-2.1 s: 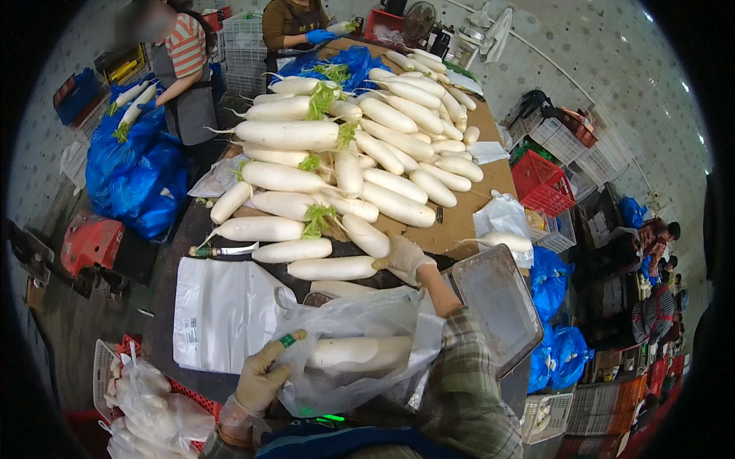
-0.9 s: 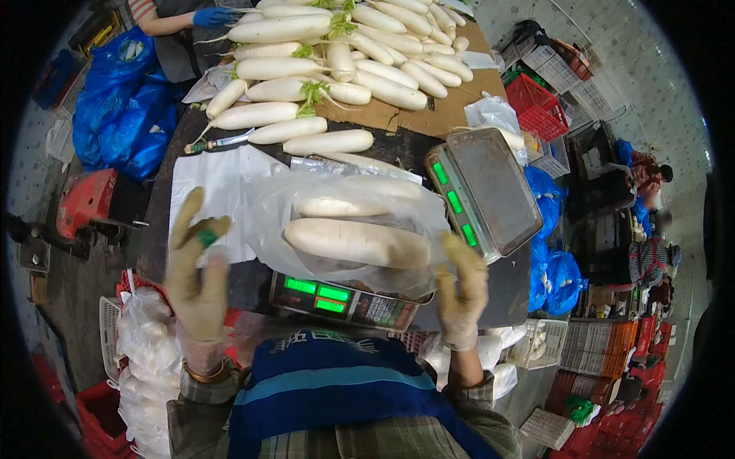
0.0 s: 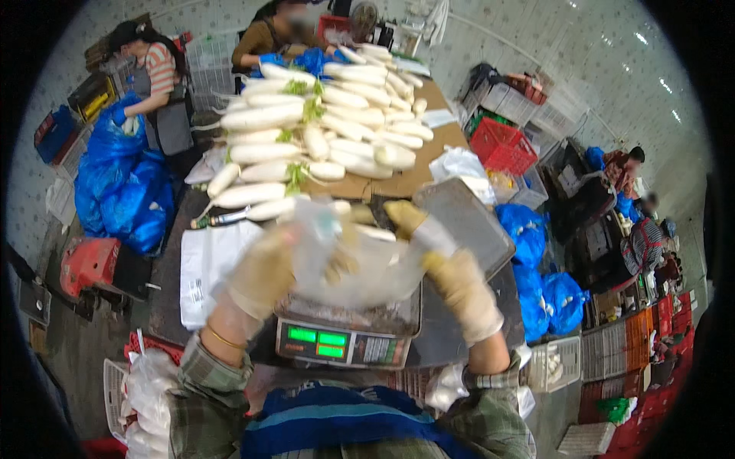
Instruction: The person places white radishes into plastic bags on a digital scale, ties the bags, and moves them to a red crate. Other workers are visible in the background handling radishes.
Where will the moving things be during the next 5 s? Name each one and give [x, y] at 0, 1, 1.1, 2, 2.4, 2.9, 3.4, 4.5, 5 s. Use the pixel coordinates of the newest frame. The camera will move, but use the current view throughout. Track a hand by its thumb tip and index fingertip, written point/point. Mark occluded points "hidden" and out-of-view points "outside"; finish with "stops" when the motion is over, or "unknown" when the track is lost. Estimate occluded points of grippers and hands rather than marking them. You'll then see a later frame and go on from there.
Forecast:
translucent plastic bag: [350, 262] [345, 279] [346, 278] [340, 279] [346, 275] [355, 276] [299, 370] [170, 458] [162, 429]
left hand: [293, 220]/[321, 214] [309, 267]/[321, 273] [325, 295]/[322, 286] [333, 293]/[349, 292] [298, 234]/[318, 261] [335, 260]/[328, 231] [299, 323]/[289, 302] [145, 419]/[144, 415] [209, 288]/[188, 281]
right hand: [412, 259]/[403, 212] [393, 304]/[388, 294] [393, 297]/[394, 285] [372, 274]/[342, 268] [347, 305]/[344, 298] [379, 303]/[372, 302] [416, 302]/[399, 271] [265, 417]/[258, 415] [385, 358]/[375, 358]

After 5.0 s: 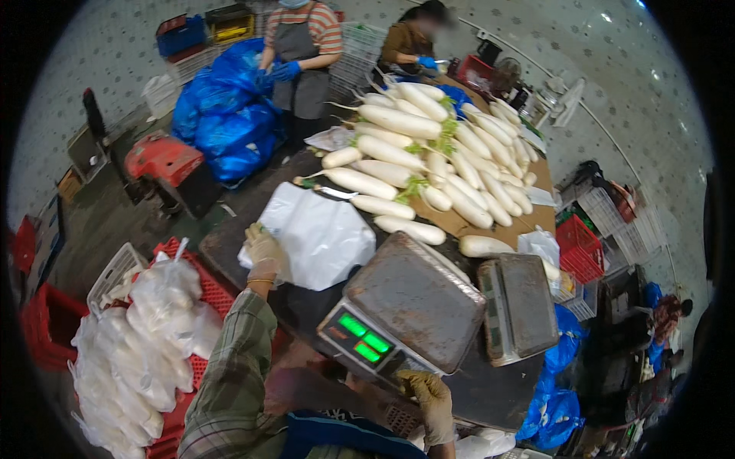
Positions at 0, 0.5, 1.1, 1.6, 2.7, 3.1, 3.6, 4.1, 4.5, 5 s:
translucent plastic bag: hidden hidden [315, 241] [364, 253] [422, 279] [415, 263] [416, 279] [420, 261] [393, 298] [404, 297]
white radish: hidden hidden hidden hidden hidden hidden hidden [499, 210] [499, 210] [483, 198]
left hand: [276, 241]/[259, 224] [309, 239]/[304, 227] [274, 242]/[273, 239] [330, 249]/[333, 244] [396, 269]/[404, 274] [412, 290]/[415, 282] [377, 269]/[387, 218] [366, 251]/[375, 240] [334, 269]/[352, 254] [349, 270]/[362, 246]
right hand: [414, 379]/[404, 376] [400, 322]/[388, 318] [358, 299]/[346, 293] [386, 249]/[376, 250] [401, 285]/[413, 269] [405, 286]/[414, 290] [496, 270]/[494, 275] [422, 287]/[419, 278] [459, 236]/[465, 223] [468, 214]/[480, 198]

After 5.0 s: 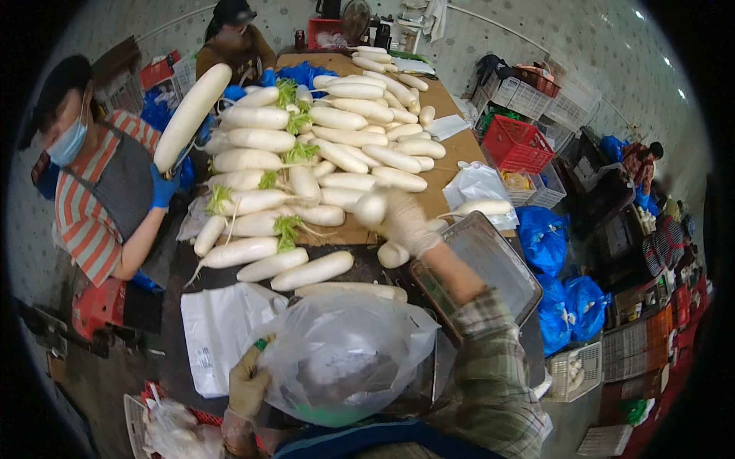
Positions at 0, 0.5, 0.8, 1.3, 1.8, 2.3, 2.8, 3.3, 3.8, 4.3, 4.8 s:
translucent plastic bag: [345, 356] [359, 349] [352, 338] [363, 352] [360, 349] [358, 348] [365, 362] [346, 355] [337, 395] [359, 381] [339, 408]
white radish: [372, 209] [320, 395] [319, 364] [351, 364] [351, 364] [351, 364] [351, 364] [351, 364] [351, 364] [356, 380] hidden
white radish: [348, 181] [348, 181] [348, 181] [348, 181] [348, 181] [355, 181] [395, 351] [363, 330] [348, 380] [358, 380] hidden
left hand: [270, 375]/[270, 340] [284, 363]/[283, 326] [293, 364]/[293, 333] [305, 367]/[305, 345] [297, 363]/[298, 348] [298, 360]/[302, 350] [281, 366]/[272, 330] [282, 376]/[286, 344] [266, 415]/[225, 363] [244, 340]/[270, 328] [391, 387]/[411, 371]
right hand: [372, 220]/[377, 194] [330, 411]/[313, 349] [325, 379]/[312, 348] [384, 212]/[398, 195] [383, 194]/[397, 186] [361, 183]/[380, 173] [465, 356]/[489, 302] [381, 336]/[391, 306] [499, 344]/[522, 309] [481, 328]/[470, 328] [438, 399]/[426, 379]

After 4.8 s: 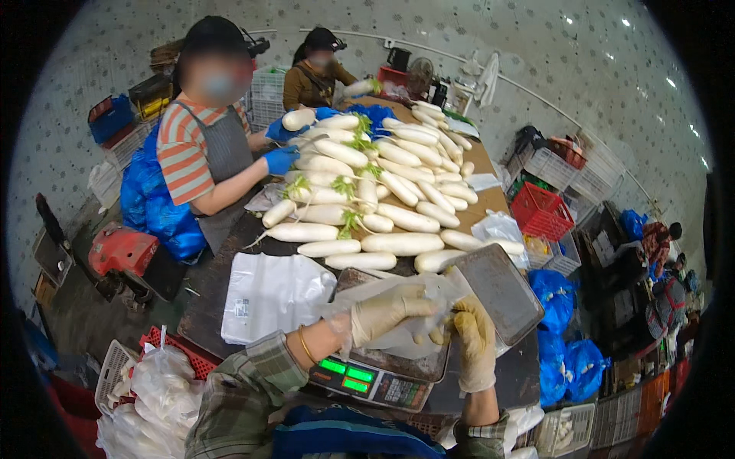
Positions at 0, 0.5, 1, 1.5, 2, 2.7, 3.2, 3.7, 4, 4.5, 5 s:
translucent plastic bag: [390, 312] [377, 321] [385, 327] [380, 324] [382, 329] [384, 325] [382, 332] [334, 379] [171, 444] [180, 447] [166, 435]
left hand: [430, 303]/[442, 303] [421, 342]/[431, 354] [406, 362]/[409, 371] [342, 334]/[346, 326] [331, 266]/[361, 281] [346, 253]/[376, 297] [407, 344]/[403, 299] [299, 368]/[286, 342] [157, 426]/[147, 417] outside/[154, 458] [188, 395]/[161, 385]
right hand: [464, 309]/[452, 308] [447, 309]/[427, 307] [415, 348]/[394, 325] [416, 351]/[413, 342] [395, 376]/[396, 364] [390, 345]/[385, 335] [437, 345]/[426, 343] [371, 376]/[357, 343] [247, 417]/[242, 412] outside [243, 451]/[227, 444]

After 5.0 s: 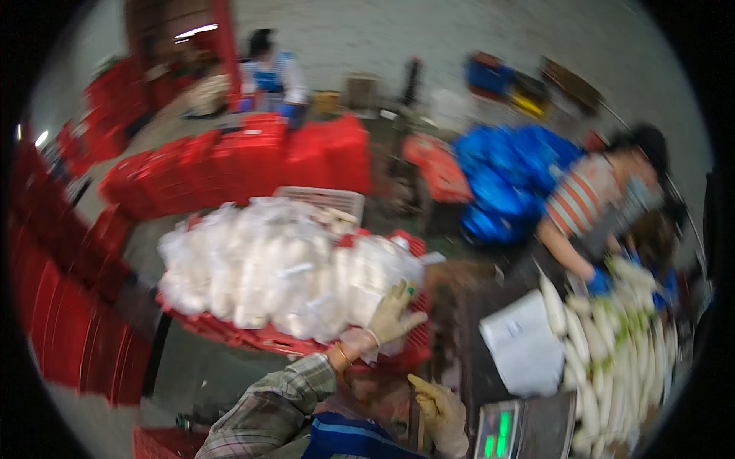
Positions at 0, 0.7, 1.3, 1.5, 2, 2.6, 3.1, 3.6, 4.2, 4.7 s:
translucent plastic bag: hidden [515, 345] [526, 386] [540, 406] [540, 433] [561, 406] [538, 409] [574, 429] [583, 407] [552, 425]
left hand: [419, 315]/[407, 282] [490, 337]/[495, 326] [536, 380]/[540, 378] [514, 374]/[519, 363] [574, 392]/[569, 404] [569, 395]/[564, 406] [549, 409]/[552, 404] [581, 382]/[588, 365] [595, 390]/[601, 382] [579, 382]/[568, 381]
right hand: [418, 398]/[416, 381] outside [550, 402]/[546, 395] [583, 412]/[579, 403] [584, 452]/[578, 445] [552, 441]/[566, 433] [559, 433]/[555, 434] outside/[591, 444] [575, 441]/[590, 424] [583, 413]/[597, 403]

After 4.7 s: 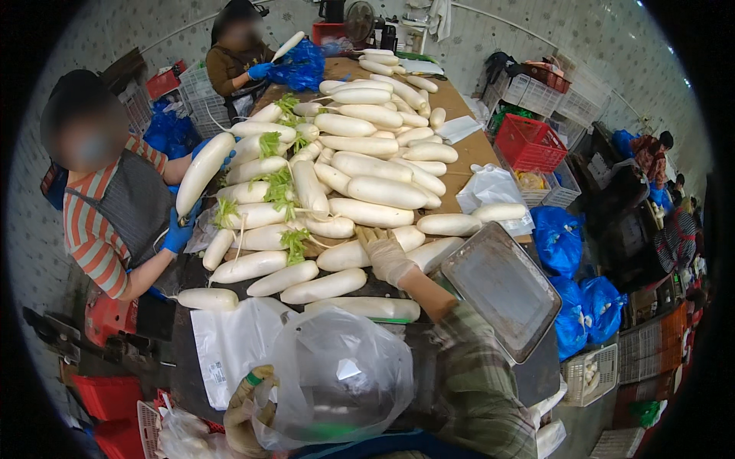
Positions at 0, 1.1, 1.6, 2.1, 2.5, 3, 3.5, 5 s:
translucent plastic bag: [335, 373] [319, 402] [357, 370] [352, 374] [326, 388] [331, 402] [351, 391] [370, 360]
large white radish: [367, 249] [324, 389] [355, 376] [355, 376] [355, 376] [355, 376] [355, 376] hidden
small white radish: [324, 286] [324, 286] [324, 286] [319, 286] [412, 276] [329, 411] [355, 417] hidden
left hand: [245, 399]/[263, 368] [217, 404]/[221, 351] [338, 392]/[335, 359] [324, 394]/[321, 375] [246, 414]/[267, 363] [257, 423]/[255, 385] [315, 443]/[282, 414] [300, 313]/[314, 326]
right hand: [368, 251]/[362, 229] [355, 402]/[341, 358] [366, 347]/[352, 328] [335, 299]/[349, 272] [425, 317]/[444, 275] [363, 419]/[351, 389] [426, 399]/[459, 370] [377, 402]/[377, 394]

